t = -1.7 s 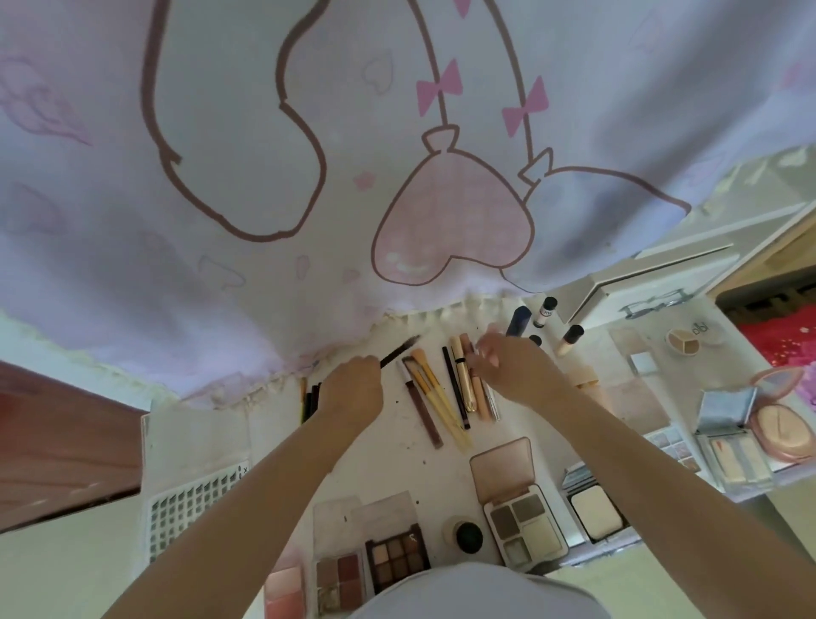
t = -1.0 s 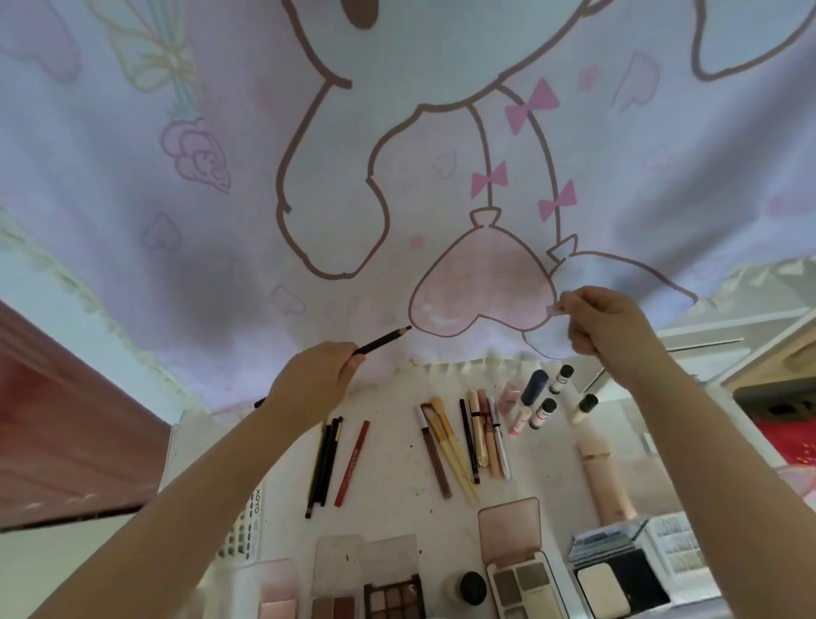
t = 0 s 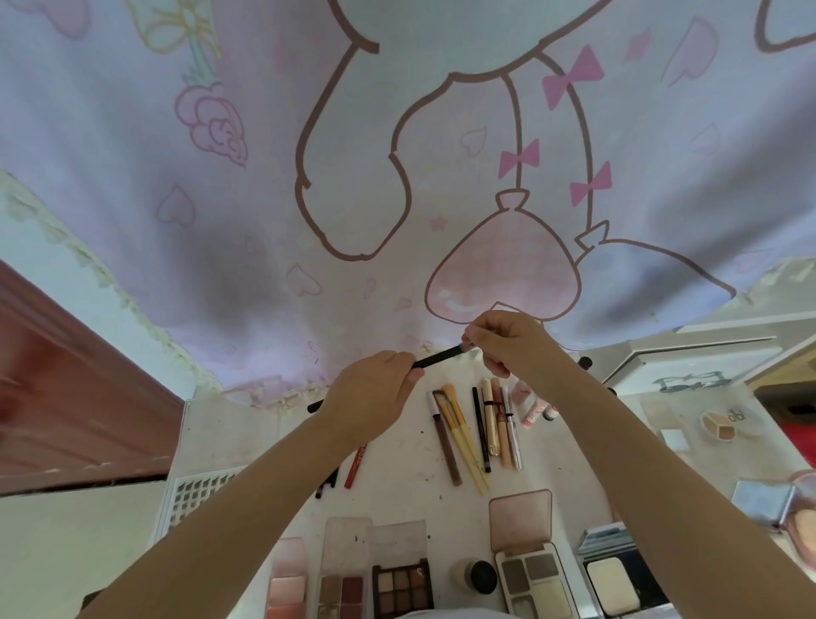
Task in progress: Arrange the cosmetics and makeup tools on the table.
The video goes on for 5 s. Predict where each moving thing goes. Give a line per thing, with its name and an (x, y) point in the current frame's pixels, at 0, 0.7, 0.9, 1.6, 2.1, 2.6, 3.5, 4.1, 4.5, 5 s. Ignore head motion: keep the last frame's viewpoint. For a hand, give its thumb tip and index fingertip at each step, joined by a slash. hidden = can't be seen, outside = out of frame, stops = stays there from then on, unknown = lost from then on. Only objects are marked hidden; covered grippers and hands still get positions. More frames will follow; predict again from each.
long black makeup pencil: (390, 375) (406, 413) (395, 449) (427, 466) stops
clear pencil cap: (469, 343) (454, 369) (423, 390) (426, 401) stops
red eyeliner pen: (356, 462) (356, 462) (356, 462) (392, 397) (417, 408) (507, 419) (427, 417) (432, 436) (433, 444) (431, 445)
red eyeliner cap: (377, 413) (377, 413) (377, 413) (379, 409) (416, 397) (510, 414) (496, 405) (480, 421) (468, 432) (459, 432)
left hand: (418, 359)/(413, 359) (415, 401)/(410, 412) (407, 423)/(399, 436) (381, 435)/(363, 419) (399, 419)/(388, 418) (485, 411)/(469, 430) (418, 413)/(413, 434) (427, 432)/(418, 452) (431, 444)/(423, 466) (427, 444)/(422, 453)
right hand: (465, 328)/(464, 346) (500, 361)/(489, 373) (523, 439)/(521, 450) (522, 457)/(540, 428) (524, 462)/(539, 425) (502, 379)/(512, 418) (486, 372)/(515, 413) (467, 388)/(502, 424) (451, 399)/(479, 432) (450, 395)/(454, 425)

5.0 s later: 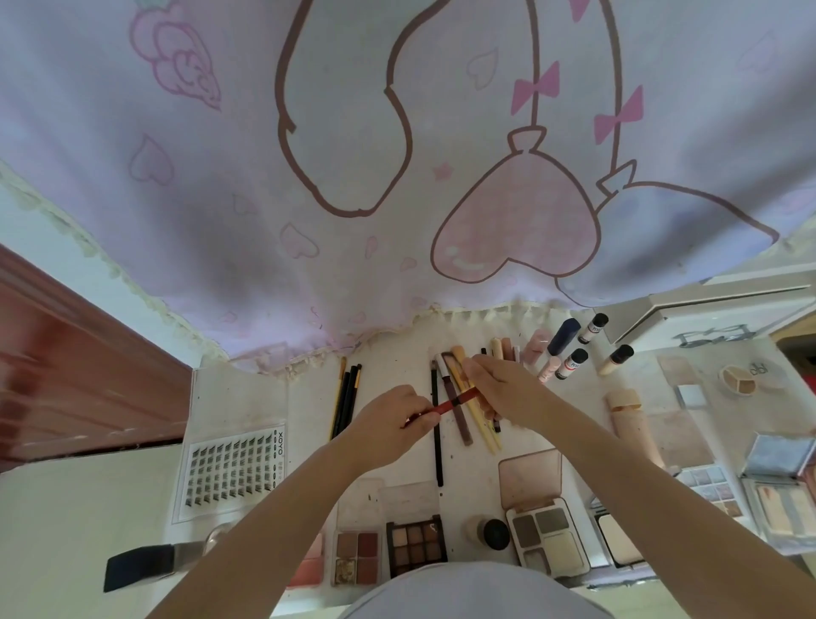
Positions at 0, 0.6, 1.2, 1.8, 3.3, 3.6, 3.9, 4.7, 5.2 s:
red eyeliner pen: (441, 408) (401, 418) (429, 413) stops
red eyeliner cap: (469, 394) (406, 381) (426, 375) stops
small black brush with gold ferrule: (353, 396) (353, 396) (364, 401) (374, 405) (413, 413) stops
black eyeliner pen: (350, 399) (350, 399) (362, 399) (373, 399) (398, 326) (417, 354) (429, 366) (390, 382) (400, 413)
black eyeliner cap: hidden hidden hidden hidden (588, 288) (496, 329) (467, 338) (409, 367) (405, 385)
left hand: (437, 407)/(432, 416) (410, 415)/(395, 432) (372, 395)/(359, 390) (368, 409)/(357, 416) (397, 318)/(395, 343) (412, 343)/(416, 361) (412, 361)/(414, 378) (383, 385)/(384, 397) (396, 403)/(385, 411)
right hand: (459, 358)/(464, 388) (537, 432)/(551, 394) (526, 438)/(545, 390) (527, 439)/(545, 390) (605, 277)/(608, 306) (508, 308)/(517, 343) (479, 312)/(488, 349) (455, 371)/(461, 389) (464, 430)/(456, 424)

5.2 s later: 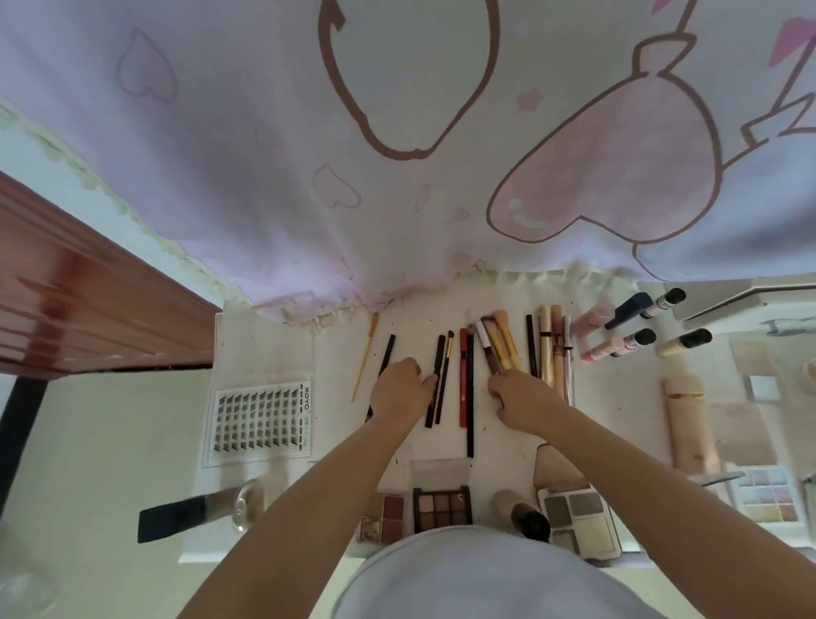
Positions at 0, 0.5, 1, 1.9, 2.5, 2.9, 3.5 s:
black eyeliner pen: (435, 382) (446, 395) stops
slim black brow pencil: (381, 374) (407, 367) (519, 362) (522, 359) (475, 350) (406, 357) (433, 376)
left hand: (430, 369)/(417, 374) (397, 374)/(388, 376) (478, 344)/(467, 366) (468, 361)/(457, 404) (438, 372)/(442, 388) (387, 370)/(390, 376) (366, 363)/(347, 356)
right hand: (501, 403)/(491, 394) (489, 383)/(490, 384) (503, 301)/(497, 340) (539, 277)/(536, 322) (488, 304)/(471, 348) (484, 385)/(485, 369) (483, 374)/(486, 371)

